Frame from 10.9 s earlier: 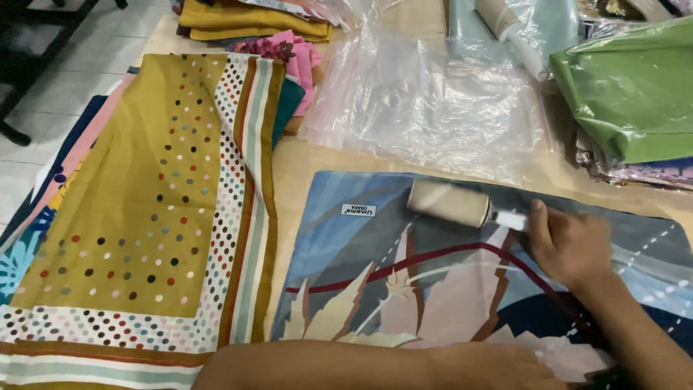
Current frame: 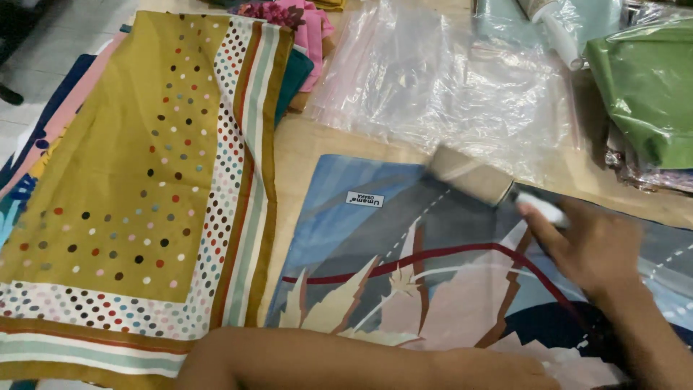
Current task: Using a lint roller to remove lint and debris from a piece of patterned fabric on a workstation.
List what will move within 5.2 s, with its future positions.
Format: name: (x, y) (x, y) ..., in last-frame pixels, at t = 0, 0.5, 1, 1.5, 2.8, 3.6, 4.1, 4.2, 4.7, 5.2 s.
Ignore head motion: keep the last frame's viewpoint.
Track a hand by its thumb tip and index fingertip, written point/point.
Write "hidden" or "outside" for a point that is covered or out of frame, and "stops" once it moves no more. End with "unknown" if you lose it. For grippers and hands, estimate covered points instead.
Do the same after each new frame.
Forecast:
lint roller with white handle: (491, 185) (445, 274) (464, 218) (476, 210) (483, 215) (491, 261) (495, 209) (498, 252) (509, 190) (497, 251)
right hand: (523, 213)/(564, 236) (484, 281)/(506, 259) (501, 239)/(547, 246) (513, 230)/(551, 241) (546, 226)/(574, 249) (566, 222)/(588, 260) (580, 204)/(589, 249) (571, 215)/(586, 252) (592, 194)/(586, 232) (569, 210)/(579, 247)

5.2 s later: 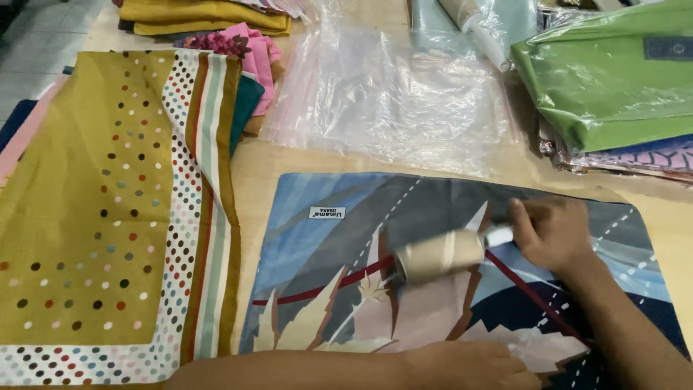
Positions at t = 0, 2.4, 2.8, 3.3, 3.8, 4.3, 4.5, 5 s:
lint roller with white handle: (460, 249) (455, 217) (459, 259) (454, 197) (455, 245) (457, 196) (457, 253) (459, 202)
left hand: outside outside/(504, 385) outside/(505, 387) outside outside (517, 389)/(543, 370) outside/(558, 360) outside

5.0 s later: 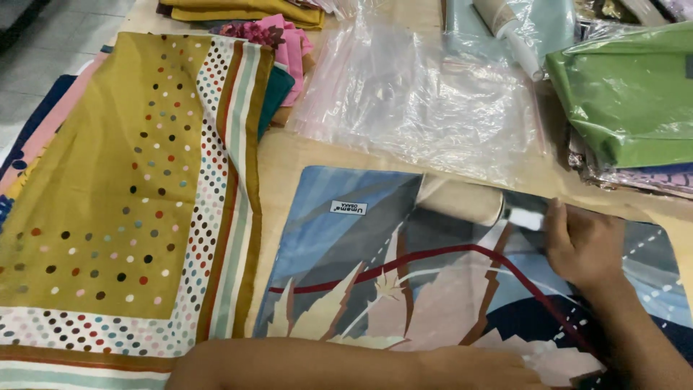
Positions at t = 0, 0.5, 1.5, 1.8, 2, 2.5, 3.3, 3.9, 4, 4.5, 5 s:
lint roller with white handle: (482, 207) (471, 231) (477, 205) (472, 221) (473, 253) (478, 203) (397, 244) outside (379, 356) (473, 284) outside
left hand: outside outside outside outside outside outside (354, 197)/(350, 188) (356, 203)/(347, 173) (357, 203)/(347, 171) (369, 202)/(358, 164) (468, 239)/(472, 223)
right hand: (551, 205)/(563, 249) (538, 207)/(546, 243) (547, 202)/(554, 242) (543, 204)/(552, 243) (544, 214)/(546, 247) (552, 200)/(556, 233) (442, 273)/(474, 260) (416, 375)/(437, 347) (423, 350)/(441, 318) (551, 297)/(561, 339) (575, 359)/outside

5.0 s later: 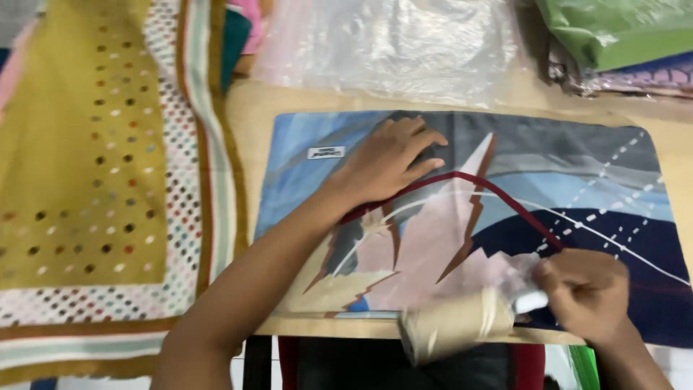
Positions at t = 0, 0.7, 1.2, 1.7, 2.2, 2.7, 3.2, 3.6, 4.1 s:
lint roller with white handle: (482, 316) (542, 267) (529, 322) (525, 272) (568, 287) (581, 244) (592, 210) (603, 273) (607, 259)
left hand: (442, 159)/(445, 144) (442, 163)/(460, 148) (442, 162)/(463, 148) (443, 162)/(465, 148) (445, 162)/(470, 145) (523, 145)/(546, 134) stops
right hand: (549, 257)/(563, 294) (596, 237)/(600, 276) (588, 246)/(583, 271) (594, 239)/(599, 273) (633, 231)/(651, 274) (657, 208)/(665, 238) (668, 196)/(676, 233) (672, 204)/(672, 232) (692, 226)/outside

